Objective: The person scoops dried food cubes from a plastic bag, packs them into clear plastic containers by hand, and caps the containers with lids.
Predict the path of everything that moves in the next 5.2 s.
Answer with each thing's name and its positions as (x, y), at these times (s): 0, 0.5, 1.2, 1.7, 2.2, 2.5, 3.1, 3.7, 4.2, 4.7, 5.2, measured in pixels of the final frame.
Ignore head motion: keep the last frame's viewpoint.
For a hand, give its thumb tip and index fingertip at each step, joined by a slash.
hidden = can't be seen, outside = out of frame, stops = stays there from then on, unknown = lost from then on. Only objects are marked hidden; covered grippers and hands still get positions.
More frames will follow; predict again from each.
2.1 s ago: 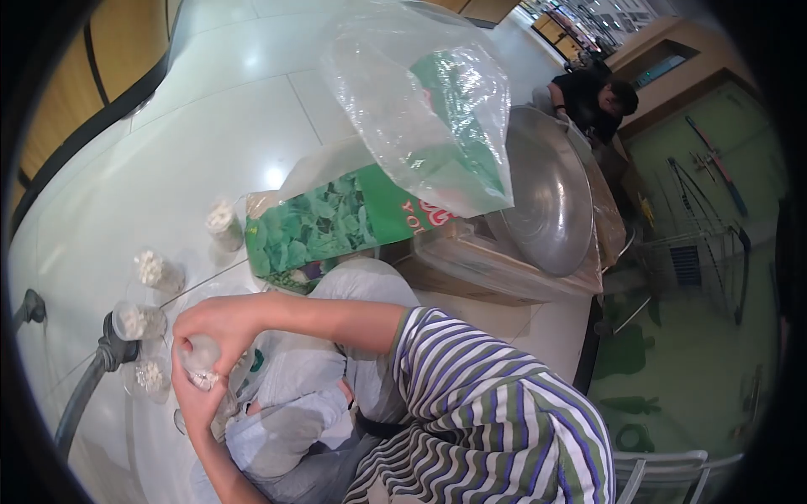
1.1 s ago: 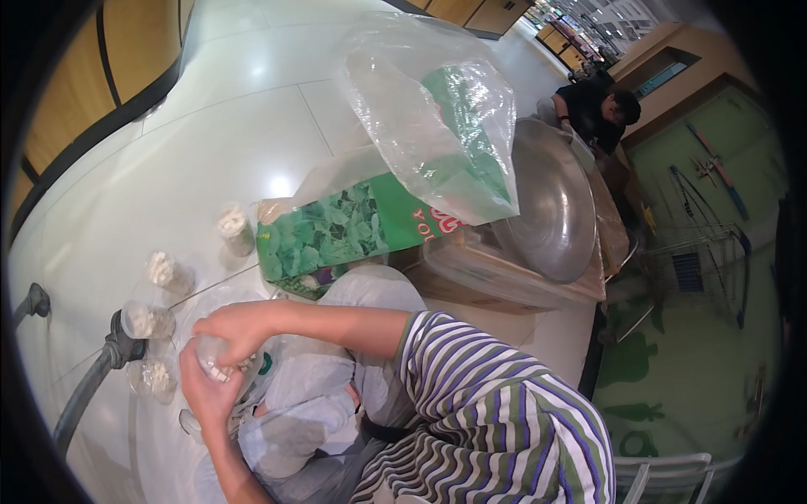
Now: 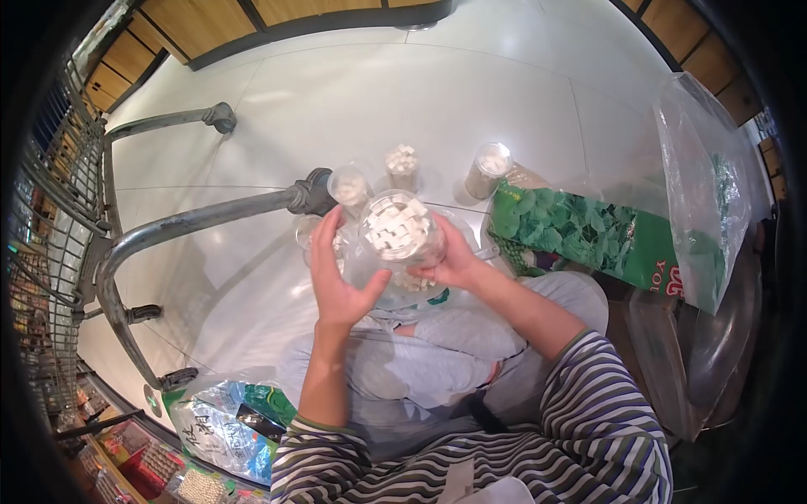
clear plastic jar of white cubes: (401, 231) (372, 240) (381, 238) (398, 246) (400, 238) (408, 238) (411, 233) (408, 231) (410, 241) (407, 233) (468, 199)
translucent round plastic lid: (422, 256) (425, 255) (437, 245) (453, 232) (448, 229) (450, 230) (457, 221) (451, 222) (447, 223) (447, 222) (461, 197)
left hand: (387, 266)/(333, 209) (366, 246)/(332, 225) (351, 244)/(351, 224) (326, 234)/(353, 211) (354, 227)/(367, 220) (352, 229)/(370, 224) (372, 233)/(362, 214) (368, 228)/(366, 216) (373, 228)/(390, 233) (366, 223)/(382, 228) (388, 226)/(396, 224)
right hand: (432, 208)/(401, 231) (420, 224)/(401, 225) (409, 274)/(423, 215) (433, 216)/(420, 232) (432, 226)/(435, 216) (444, 206)/(440, 200) (435, 219)/(434, 206) (433, 210)/(438, 205) (427, 226)/(438, 196) (426, 228)/(438, 199) (440, 223)/(462, 165)

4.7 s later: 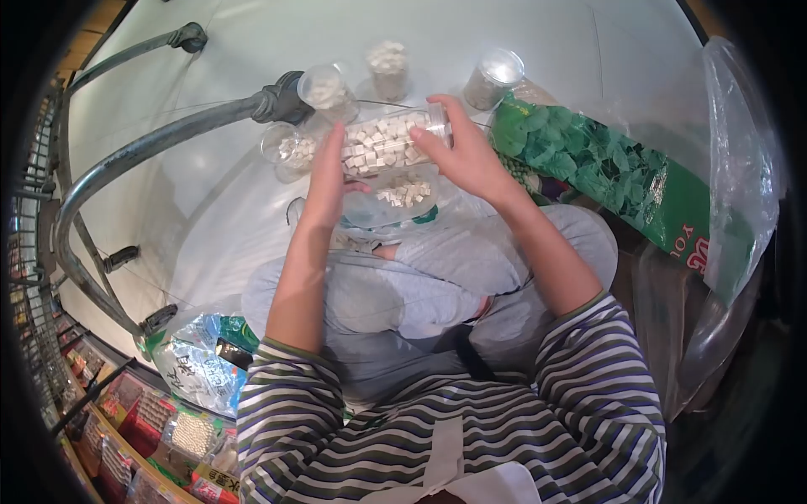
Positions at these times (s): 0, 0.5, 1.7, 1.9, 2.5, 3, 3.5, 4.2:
clear plastic jar of white cubes: (392, 141) (465, 107) (452, 74) stops
clear plastic jar of white cubes: (388, 71) (388, 71) (388, 71) (386, 74) (408, 170) (396, 222) (387, 239) (397, 224)
translucent round plastic lid: (440, 129) (458, 99) hidden hidden (451, 59) stops
translucent round plastic lid: (387, 57) (387, 57) (387, 57) (385, 55) (403, 156) (408, 187) (408, 206) (418, 188)
left hand: (340, 128)/(360, 134) (366, 130)/(378, 130) (405, 155)/(406, 147) (406, 158)/(408, 150) (420, 200)/(400, 143) (409, 238)/(425, 184) (385, 263)/(419, 201) (399, 252)/(430, 201)
right hand: (412, 133)/(430, 100) (431, 127)/(464, 59) (392, 74)/(375, 29) (377, 82)/(362, 45) (381, 176)/(401, 131) (411, 210)/(380, 158) (407, 236)/(367, 180) (412, 213)/(375, 155)

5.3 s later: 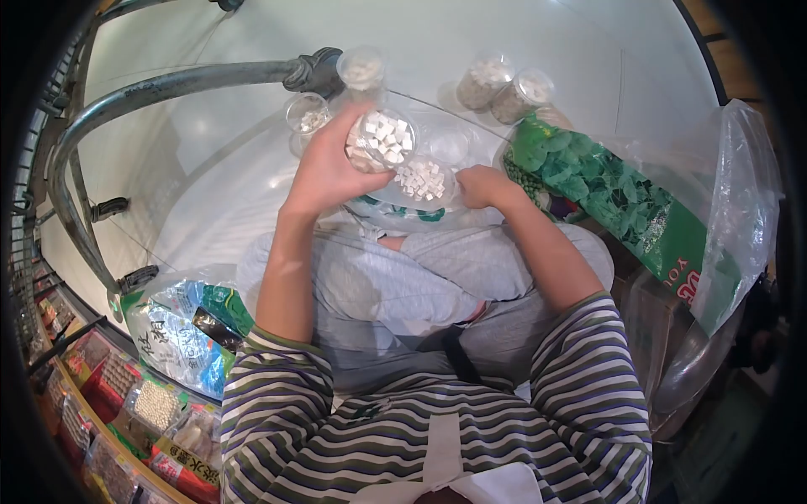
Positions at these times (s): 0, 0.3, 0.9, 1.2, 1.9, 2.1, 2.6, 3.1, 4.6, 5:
clear plastic jar of white cubes: (377, 142) (372, 157) (361, 159) (362, 156) (361, 154) (362, 153) (364, 154) (356, 156) (352, 157) (357, 153)
clear plastic scoop: (422, 183) (421, 172) (420, 159) (420, 159) (423, 156) (424, 156) stops
left hand: (391, 172)/(381, 115) (381, 181)/(382, 126) (367, 181)/(383, 134) (363, 177)/(386, 131) (362, 170)/(388, 127) (364, 169)/(391, 127) (367, 173)/(392, 126) (360, 171)/(383, 126) (357, 169)/(373, 124) (359, 172)/(374, 123)
right hand: (469, 198)/(465, 189) (470, 179)/(467, 172) (471, 172)/(469, 165) stops

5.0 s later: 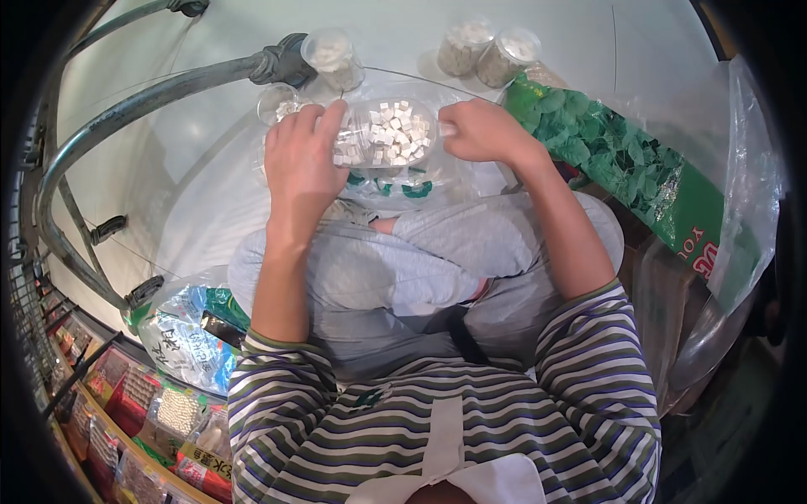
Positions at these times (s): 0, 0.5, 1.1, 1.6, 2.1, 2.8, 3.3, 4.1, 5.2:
clear plastic jar of white cubes: (328, 139) (322, 132) (279, 109) (255, 114) (265, 108) (264, 108) (265, 109) (272, 106) (380, 130)
translucent round plastic lid: hidden hidden hidden hidden hidden hidden hidden (403, 139) (391, 113)
clear plastic scoop: (398, 134) (397, 130) (393, 139) (393, 156) (396, 154) (383, 181) (384, 192) stops
left hand: (334, 158)/(341, 104) (327, 153)/(321, 98) (334, 136)/(277, 75) (295, 128)/(238, 77) (305, 125)/(258, 75) (307, 128)/(261, 74) (311, 130)/(263, 75) (323, 123)/(275, 75) (402, 158)/(379, 96)
right hand: (457, 141)/(456, 133) (461, 137)/(458, 130) (459, 142)/(453, 135) (450, 156)/(445, 147) (437, 156)/(439, 145) (422, 172)/(428, 166) (425, 140)/(428, 133) (417, 125)/(424, 127) (412, 150)/(415, 111)

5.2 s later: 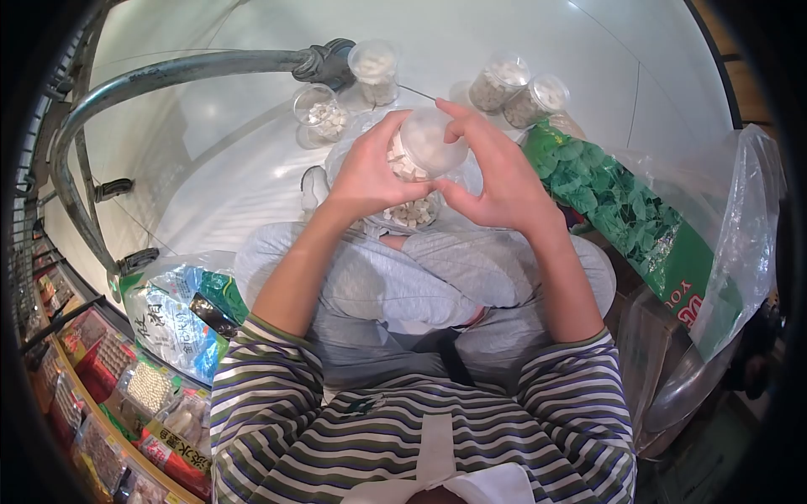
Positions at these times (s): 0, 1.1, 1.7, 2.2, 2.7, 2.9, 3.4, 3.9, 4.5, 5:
clear plastic jar of white cubes: (416, 151) (426, 175) (436, 165) (439, 136) (435, 121) (423, 114) (418, 117) (434, 123) (431, 117) (435, 126)
translucent round plastic lid: (434, 139) (457, 169) (446, 147) (488, 122) (500, 111) (490, 101) (473, 130) (490, 132) (495, 123) (503, 126)
left hand: (432, 182)/(421, 120) (426, 196)/(426, 122) (446, 187)/(439, 126) (428, 157)/(397, 95) (402, 107)/(399, 112) (374, 104)/(381, 104) (359, 100)/(370, 83) (393, 109)/(380, 77) (385, 95)/(386, 88) (379, 118)/(380, 96)
right hand: (446, 176)/(456, 142) (445, 174)/(462, 140) (433, 171)/(438, 129) (484, 102)/(475, 105) (500, 103)/(493, 94) (517, 92)/(517, 112) (468, 105)/(450, 114) (469, 120)/(455, 129) (476, 114)/(458, 125) (491, 115)/(494, 86)

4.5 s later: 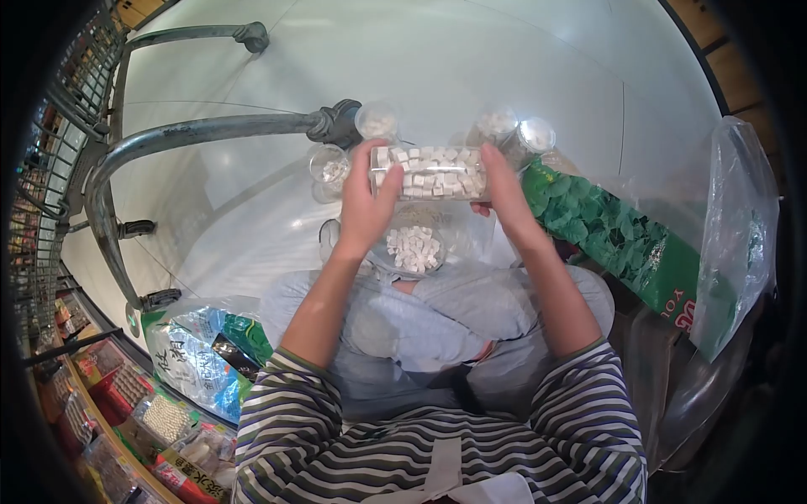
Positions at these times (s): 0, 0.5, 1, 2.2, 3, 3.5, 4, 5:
clear plastic jar of white cubes: (429, 173) (431, 181) (451, 188) (457, 168) (427, 127) (427, 129) (437, 129) (437, 134)
translucent round plastic lid: (484, 173) (487, 176) (474, 176) (467, 163) (436, 115) (430, 118) (437, 113) (438, 121)
left hand: (387, 157)/(389, 149) (383, 178)/(384, 157) (401, 173)/(443, 196) (419, 182)/(422, 164) (432, 199)/(423, 203) (408, 191)/(418, 176) (460, 155)/(431, 122) (455, 149)/(432, 124)
right hand: (466, 167)/(453, 176) (477, 167)/(479, 140) (440, 220)/(478, 128) (442, 190)/(482, 134) (423, 133)/(443, 88) (501, 86)/(512, 60) (430, 131)/(429, 103) (429, 128)/(444, 102)

